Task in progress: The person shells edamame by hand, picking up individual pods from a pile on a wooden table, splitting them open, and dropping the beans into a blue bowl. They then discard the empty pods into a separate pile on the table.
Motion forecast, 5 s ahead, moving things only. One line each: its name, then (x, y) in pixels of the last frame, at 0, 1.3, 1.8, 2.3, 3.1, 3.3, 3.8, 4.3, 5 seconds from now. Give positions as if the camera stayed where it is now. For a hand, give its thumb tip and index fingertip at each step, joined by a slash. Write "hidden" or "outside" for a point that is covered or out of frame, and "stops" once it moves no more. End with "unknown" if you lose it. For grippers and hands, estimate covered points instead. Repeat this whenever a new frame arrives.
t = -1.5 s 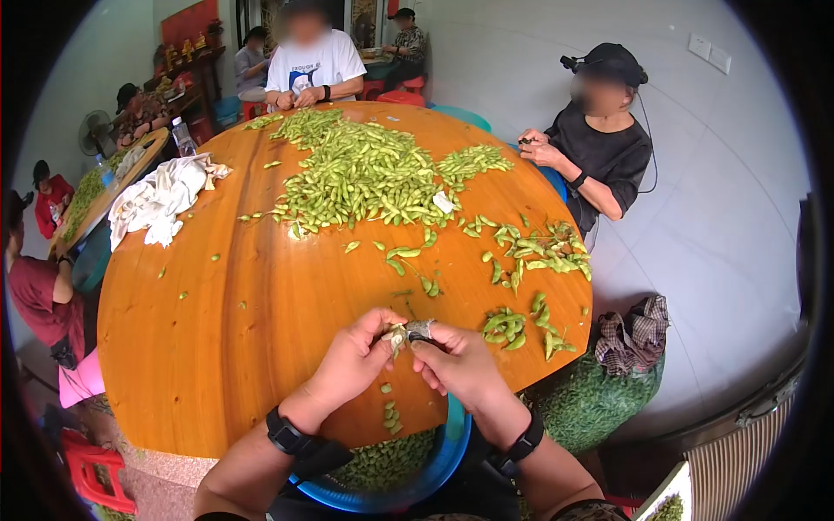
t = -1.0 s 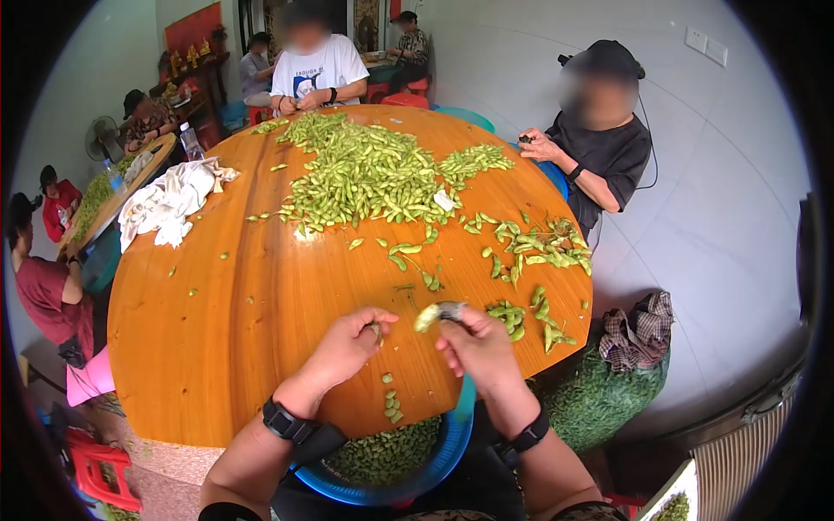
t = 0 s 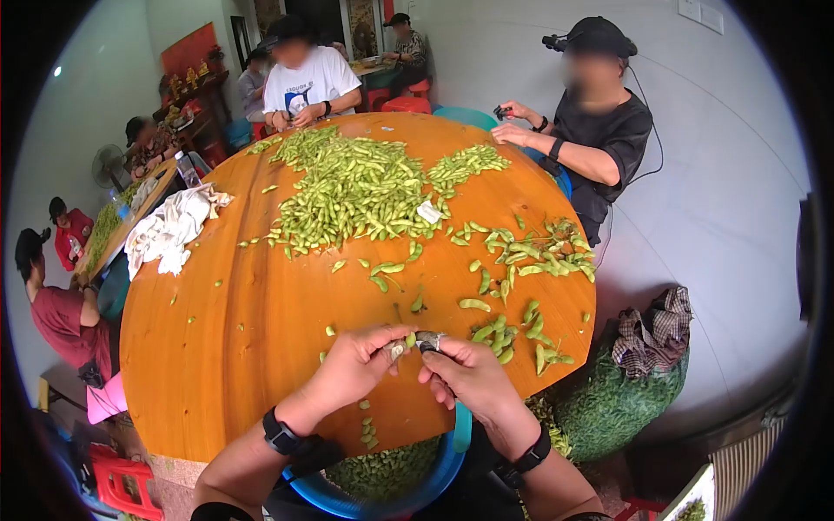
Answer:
small shelling tool with teal handle: (451, 384) (418, 381) (487, 365) (462, 372) (417, 395) (415, 392) (423, 384) (412, 389) (397, 406)
green edamame pod: (409, 340) (386, 359) (454, 352) hidden hidden hidden hidden hidden hidden
green edamame pod: (390, 268) (390, 268) (391, 268) (413, 306) (389, 352) (389, 351) (388, 343) (381, 347) (376, 355)
left hand: (401, 350)/(414, 333) (377, 363)/(387, 355) (374, 290)/(378, 284) (400, 314)/(409, 307) (379, 365)/(388, 350) (375, 360)/(388, 350) (376, 347)/(392, 334) (373, 347)/(383, 340) (371, 352)/(382, 348)
right hand: (426, 355)/(414, 353) (401, 379)/(392, 371) (475, 365)/(477, 367) (444, 349)/(440, 362) (398, 365)/(392, 371) (397, 360)/(390, 359) (402, 352)/(392, 352) (390, 355)/(382, 354) (384, 370)/(378, 369)

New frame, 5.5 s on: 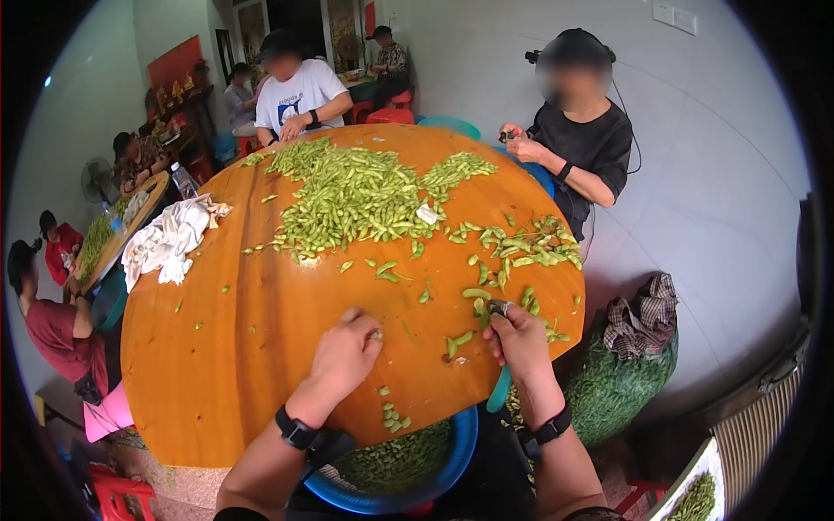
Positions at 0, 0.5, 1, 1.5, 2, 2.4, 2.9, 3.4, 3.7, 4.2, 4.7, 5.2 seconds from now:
small shelling tool with teal handle: (502, 352) (505, 355) (455, 368) (453, 372) (456, 375) (456, 379) (458, 379) (455, 376) (462, 377) (452, 356) (488, 359) (500, 352)
green edamame pod: (424, 296) (426, 294) (412, 328) (419, 334) (426, 335) (426, 341) (425, 342) (427, 347) (425, 347) (418, 342) (453, 346) hidden
left hand: (377, 334)/(379, 327) (422, 302)/(420, 294) (406, 327)/(412, 322) (408, 340)/(426, 323) (423, 349)/(430, 329) (415, 353)/(431, 323) (418, 354)/(435, 326) (416, 356)/(436, 323) (416, 355)/(434, 332) (415, 347)/(421, 337) (447, 283)/(453, 268) (465, 275)/(468, 269)
right hand: (494, 316)/(485, 317) (491, 329)/(487, 338) (431, 346)/(425, 350) (433, 347)/(426, 353) (436, 346)/(429, 350) (436, 348)/(427, 347) (438, 347)/(429, 347) (438, 353)/(430, 350) (442, 350)/(433, 350) (436, 352)/(426, 346) (471, 348)/(468, 353) (483, 340)/(478, 341)

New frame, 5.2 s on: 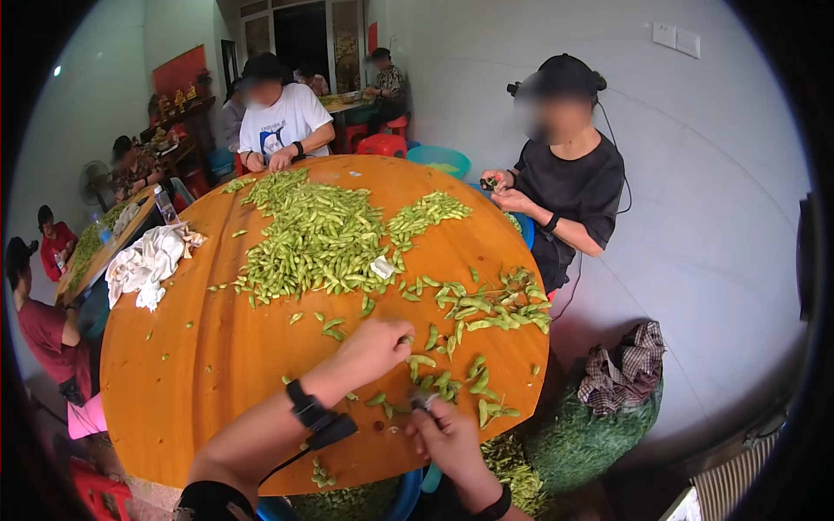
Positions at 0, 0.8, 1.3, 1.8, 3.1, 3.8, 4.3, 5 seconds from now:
small shelling tool with teal handle: (429, 430) (366, 414) (376, 426) (382, 435) (364, 415) (349, 399) (346, 405) (336, 500)
green edamame pod: (405, 341) (338, 392) (346, 401) (347, 401) hidden hidden hidden hidden
handful of shelled beans: (321, 474) (321, 474) (321, 474) (321, 474) (321, 474) (321, 474) (321, 474) (314, 500)
left hand: (405, 343)/(409, 336) (336, 405)/(340, 386) (342, 411)/(347, 389) (340, 404)/(350, 393) (308, 393)/(324, 379) (274, 422)/(304, 416) (277, 422)/(306, 410) (316, 504)/(315, 493)
right hand: (411, 416)/(406, 417) (351, 413)/(346, 406) (355, 416)/(351, 413) (361, 408)/(352, 407) (364, 417)/(359, 407) (352, 400)/(355, 394) (341, 412)/(352, 405) (331, 502)/(334, 496)

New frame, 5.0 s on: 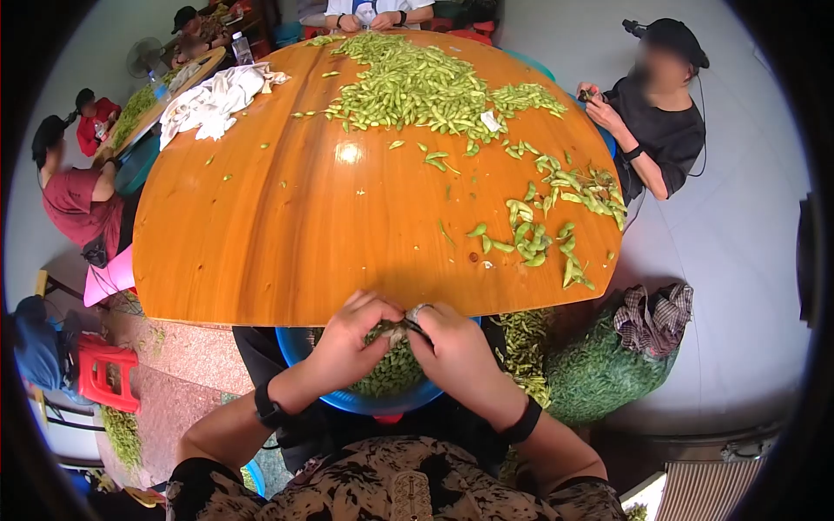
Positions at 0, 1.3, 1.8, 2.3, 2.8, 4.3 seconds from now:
small shelling tool with teal handle: (420, 332) (543, 311) (542, 310) (544, 310) (551, 302) (467, 279)
green edamame pod: hidden hidden hidden hidden (502, 150) (447, 221)
handful of green edamame pods: hidden hidden (487, 145) (427, 168) stops
crumpled white paper scrap: (490, 120) (495, 122) (531, 125) (528, 104) stops
left hand: (389, 338)/(397, 321) (492, 116)/(494, 112) (483, 150)/(495, 139) (476, 142)/(493, 130) (488, 152)/(499, 146) (433, 234)/(449, 220)
right hand: (413, 334)/(419, 326) (535, 313)/(536, 289) (535, 314)/(537, 290) (537, 317)/(541, 291) (543, 299)/(535, 282) (456, 240)/(451, 236)

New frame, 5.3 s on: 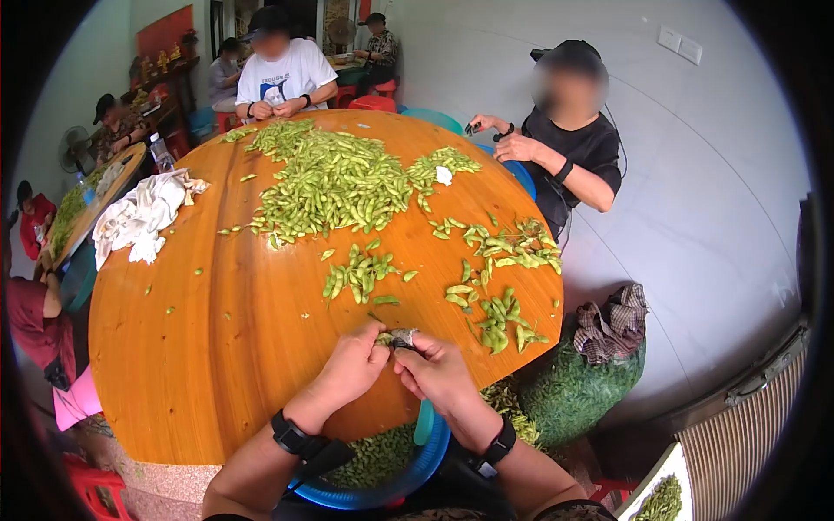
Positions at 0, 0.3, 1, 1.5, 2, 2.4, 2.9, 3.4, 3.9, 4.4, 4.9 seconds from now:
small shelling tool with teal handle: (420, 380) (429, 372) (420, 378) (413, 373) (464, 362) (472, 365) (425, 374) (417, 377) (421, 373) (417, 381) (477, 359)
green edamame pod: (386, 339) (391, 326) (396, 320) (391, 319) (442, 313) (437, 304) stops
green edamame pod: hidden hidden hidden hidden hidden (359, 284) (388, 327) (389, 336) (385, 339) (383, 340) hidden
left hand: (379, 341)/(384, 333) (382, 339)/(391, 333) (381, 345)/(380, 329) (383, 329)/(383, 323) (361, 364)/(368, 358) (351, 295)/(358, 288) (379, 339)/(391, 313) (381, 349)/(395, 322) (375, 340)/(389, 329) (389, 355)/(399, 330) (354, 312)/(364, 298)
right hand: (398, 350)/(393, 352) (409, 338)/(402, 338) (401, 347)/(393, 343) (395, 343)/(390, 343) (452, 336)/(443, 335) (458, 341)/(450, 343) (403, 346)/(400, 356) (398, 349)/(392, 349) (397, 353)/(390, 351) (399, 349)/(392, 347) (466, 325)/(456, 322)

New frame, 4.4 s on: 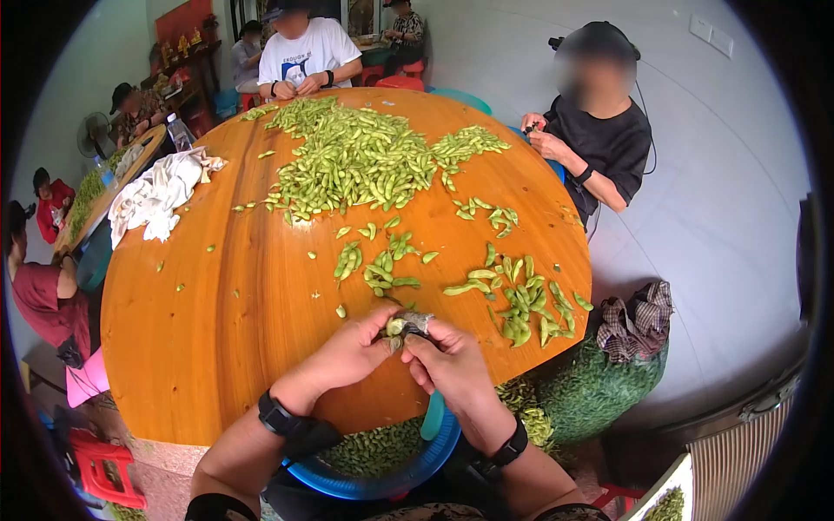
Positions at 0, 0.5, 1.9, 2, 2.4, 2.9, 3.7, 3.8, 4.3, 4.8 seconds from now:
small shelling tool with teal handle: (429, 373) (496, 352) (434, 375) (433, 370) (415, 366) (463, 355) (450, 388) (436, 402) (444, 399) (445, 386)
green edamame pod: hidden (378, 289) (395, 328) (394, 325) (379, 325) (433, 299) (482, 324) stops
green edamame pod: hidden hidden hidden hidden hidden hidden hidden hidden (375, 317) (407, 330)
left hand: (400, 342)/(413, 315) (366, 294)/(378, 280) (384, 331)/(404, 312) (385, 326)/(405, 305) (371, 327)/(385, 320) (376, 329)/(388, 322) (387, 368)/(391, 355) (395, 374)/(398, 357) (370, 325)/(371, 311) (390, 345)/(407, 318)
right hand: (411, 337)/(404, 334) (486, 314)/(475, 310) (412, 337)/(403, 339) (411, 337)/(402, 338) (394, 339)/(387, 337) (451, 313)/(441, 297) (426, 372)/(419, 366) (413, 380)/(409, 379) (423, 382)/(420, 386) (424, 358)/(416, 359)

